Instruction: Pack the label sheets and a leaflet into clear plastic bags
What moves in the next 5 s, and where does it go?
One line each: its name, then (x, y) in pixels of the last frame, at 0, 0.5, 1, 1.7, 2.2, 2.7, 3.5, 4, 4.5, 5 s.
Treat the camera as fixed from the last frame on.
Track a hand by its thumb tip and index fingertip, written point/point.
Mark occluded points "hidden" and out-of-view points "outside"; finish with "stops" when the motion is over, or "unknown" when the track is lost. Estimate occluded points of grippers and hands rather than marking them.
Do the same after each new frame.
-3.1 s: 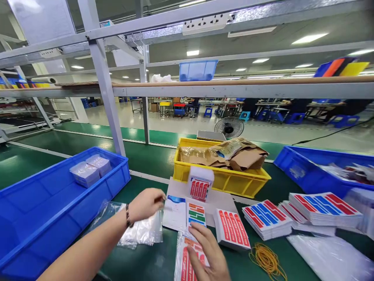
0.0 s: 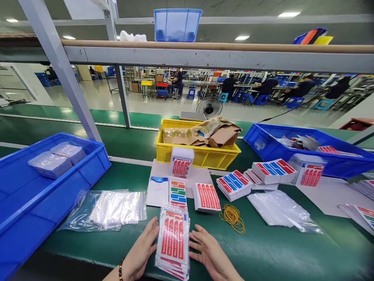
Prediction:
stack of bagged label sets: (174, 241) (172, 241) (183, 225) (190, 165) (183, 156) stops
clear plastic bag: hidden hidden hidden hidden hidden hidden (125, 210) (154, 246) (153, 248) (164, 252)
left hand: (157, 226)/(157, 218) (157, 224)/(159, 218) (168, 224)/(169, 212) (178, 166)/(180, 165) (176, 159)/(172, 155) (168, 157)/(164, 152) (127, 212)/(127, 216) (160, 238)/(156, 246) (170, 231)/(167, 243) (170, 233)/(164, 244)
right hand: (193, 228)/(194, 225) (179, 237)/(178, 228) (192, 234)/(195, 218) (193, 172)/(192, 169) (184, 166)/(187, 159) (196, 156)/(205, 151) (172, 235)/(168, 232) (167, 229)/(163, 223) (170, 238)/(167, 240) (174, 236)/(175, 225)

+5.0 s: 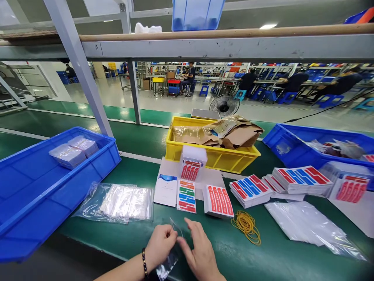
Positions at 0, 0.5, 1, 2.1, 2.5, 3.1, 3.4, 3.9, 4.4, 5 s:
clear plastic bag: (169, 251) (164, 251) (163, 249) (216, 246) stops
white and blue leaflet: hidden (165, 191) (166, 191) (167, 238) (170, 242) (169, 241) (171, 242) (182, 245) stops
multicoloured label sheet: (186, 195) (186, 195) (186, 195) (186, 195) (187, 193) (188, 192) (177, 232) (183, 243) stops
left hand: (176, 233)/(170, 243) (166, 235)/(163, 234) (166, 235)/(163, 243) (167, 235)/(172, 238) (169, 237)/(174, 242) (168, 230)/(173, 239) (169, 216)/(184, 228) (180, 226)/(184, 232) stops
right hand: (181, 237)/(182, 226) (181, 243)/(186, 246) (169, 205)/(167, 202) (189, 212)/(184, 202) (192, 204)/(187, 204) (197, 200)/(195, 201) (183, 250)/(182, 248) (225, 200)/(230, 201) (227, 199)/(229, 206) (219, 214)/(217, 206)

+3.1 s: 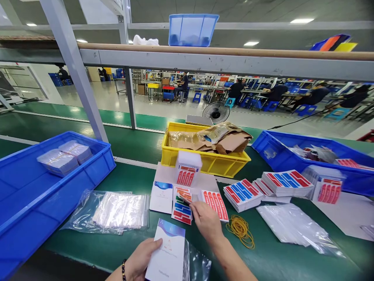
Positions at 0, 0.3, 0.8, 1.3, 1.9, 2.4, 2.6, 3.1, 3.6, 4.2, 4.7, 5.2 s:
clear plastic bag: (196, 264) (196, 264) (196, 264) (196, 264) (196, 264) (196, 264) (196, 264) (196, 264) (193, 252) (190, 239) (197, 247) (201, 251)
white and blue leaflet: (167, 251) (169, 252) (180, 254) (181, 255) (181, 255) (181, 253) (182, 252) (181, 251) (192, 257) (214, 227) (211, 242) (213, 247)
multicoloured label sheet: (185, 198) (175, 240) (181, 252) (182, 252) (183, 252) (183, 250) (183, 249) (181, 239) (192, 249) (218, 222) (216, 239) (222, 244)
red label sheet: (215, 205) (215, 205) (215, 205) (216, 204) (215, 205) (215, 204) (217, 203) (180, 242) (188, 255) (207, 225) (203, 242) (206, 245)
left hand: (165, 239)/(170, 248) (166, 224)/(181, 236) (177, 234)/(181, 241) (178, 235)/(180, 241) (178, 235)/(182, 242) (177, 233)/(181, 239) (177, 232)/(181, 239) (173, 226)/(183, 235) (187, 247)/(192, 255) (184, 252)/(189, 254) (193, 256)/(198, 261) (195, 256)/(198, 262)
right hand: (193, 206)/(191, 207) (181, 260)/(180, 258) (221, 206)/(225, 206) (222, 204)/(225, 211) (215, 220)/(213, 212) (221, 216)/(213, 211) (224, 218)/(217, 209) (183, 264)/(177, 255) (199, 240)/(196, 234) (222, 225)/(216, 219) (215, 237)/(216, 241) (215, 239)/(217, 239)

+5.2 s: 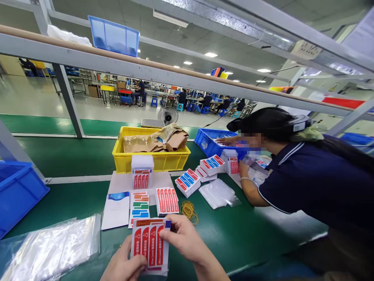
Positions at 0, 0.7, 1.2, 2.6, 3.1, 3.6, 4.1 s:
clear plastic bag: (150, 253) (153, 245) (143, 246) outside (140, 264) (137, 260) (137, 260)
white and blue leaflet: (153, 245) (160, 236) hidden hidden hidden hidden hidden
multicoloured label sheet: (150, 240) (158, 230) hidden hidden hidden hidden hidden
red label sheet: (148, 246) (150, 238) (141, 246) hidden (131, 272) (122, 270) (122, 270)
clear plastic bag: hidden hidden hidden hidden hidden (71, 247) (116, 261)
left hand: (144, 262)/(147, 266) (140, 264)/(149, 264) (136, 254)/(146, 252) (138, 276)/(139, 271) (87, 245)/(82, 252) (92, 246)/(89, 254) (121, 246)/(114, 271)
right hand: (159, 234)/(162, 234) (165, 222)/(161, 217) (158, 241)/(156, 231) (148, 267)/(148, 275) (149, 232)/(147, 233) (130, 257)/(130, 259) (126, 247)/(120, 243)

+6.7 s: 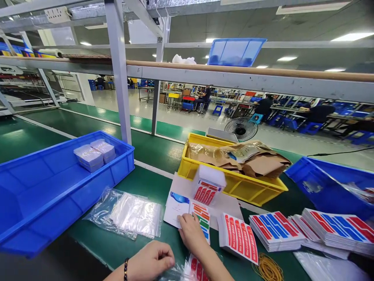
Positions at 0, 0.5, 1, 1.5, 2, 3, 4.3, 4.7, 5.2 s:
clear plastic bag: (176, 274) (199, 275) (199, 275) (199, 275) (199, 275) (199, 275) (196, 266) (207, 256) (211, 252)
white and blue leaflet: (177, 209) (168, 249) (167, 257) (174, 265) (180, 262) outside (271, 275) (249, 263) (241, 251)
multicoloured label sheet: (202, 221) (202, 221) (202, 221) (204, 216) (204, 238) outside outside (266, 277) (252, 256)
red label sheet: (240, 237) (240, 237) (240, 237) (240, 237) (240, 237) (245, 240) (259, 278) (239, 264) (234, 254)
left hand: (173, 264)/(171, 270) (166, 235)/(172, 240) (165, 245)/(174, 250) (173, 252)/(182, 261) (176, 236)/(192, 251) (185, 276)/(189, 278) outside outside (207, 267)/(206, 270)
right hand: (183, 228)/(177, 219) (191, 235)/(184, 231) (191, 233)/(191, 222) (198, 219)/(197, 223) (194, 256)/(190, 250) (254, 251)/(246, 242) outside/(284, 269) (271, 272)/(256, 254) (247, 254)/(236, 240)

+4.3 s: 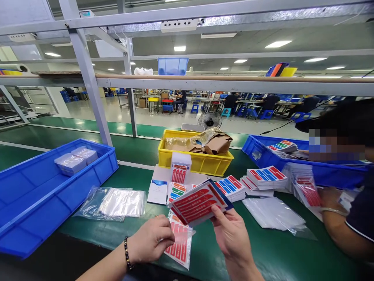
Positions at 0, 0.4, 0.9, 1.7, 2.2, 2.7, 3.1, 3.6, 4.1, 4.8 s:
clear plastic bag: (177, 232) (183, 220) (186, 216) (186, 211) (179, 215) (176, 215) (177, 219) (176, 235) (175, 227) (175, 227)
white and blue leaflet: (202, 201) (193, 200) (190, 197) (185, 198) hidden hidden hidden hidden hidden hidden
multicoloured label sheet: (198, 200) (190, 196) (188, 193) hidden hidden hidden hidden hidden hidden hidden
red label sheet: (196, 204) (187, 201) (186, 198) (181, 200) (176, 207) (174, 208) (175, 214) (175, 238) stops
clear plastic bag: hidden hidden hidden hidden hidden hidden hidden hidden (132, 201) (156, 223)
left hand: (173, 241)/(173, 246) (169, 221)/(175, 222) (171, 213)/(172, 216) (170, 209)/(175, 208) (170, 211)/(175, 209) (167, 210)/(167, 211) (171, 218)/(170, 220) (151, 199)/(153, 201) (135, 206)/(134, 210) (162, 206)/(160, 218)
right hand: (214, 206)/(210, 196) (202, 199)/(199, 195) (193, 196)/(189, 192) (187, 204)/(184, 193) (187, 215)/(179, 211) (184, 213)/(180, 214) (180, 220)/(178, 224) (184, 212)/(183, 217) (179, 214)/(177, 212) (166, 218)/(161, 209)

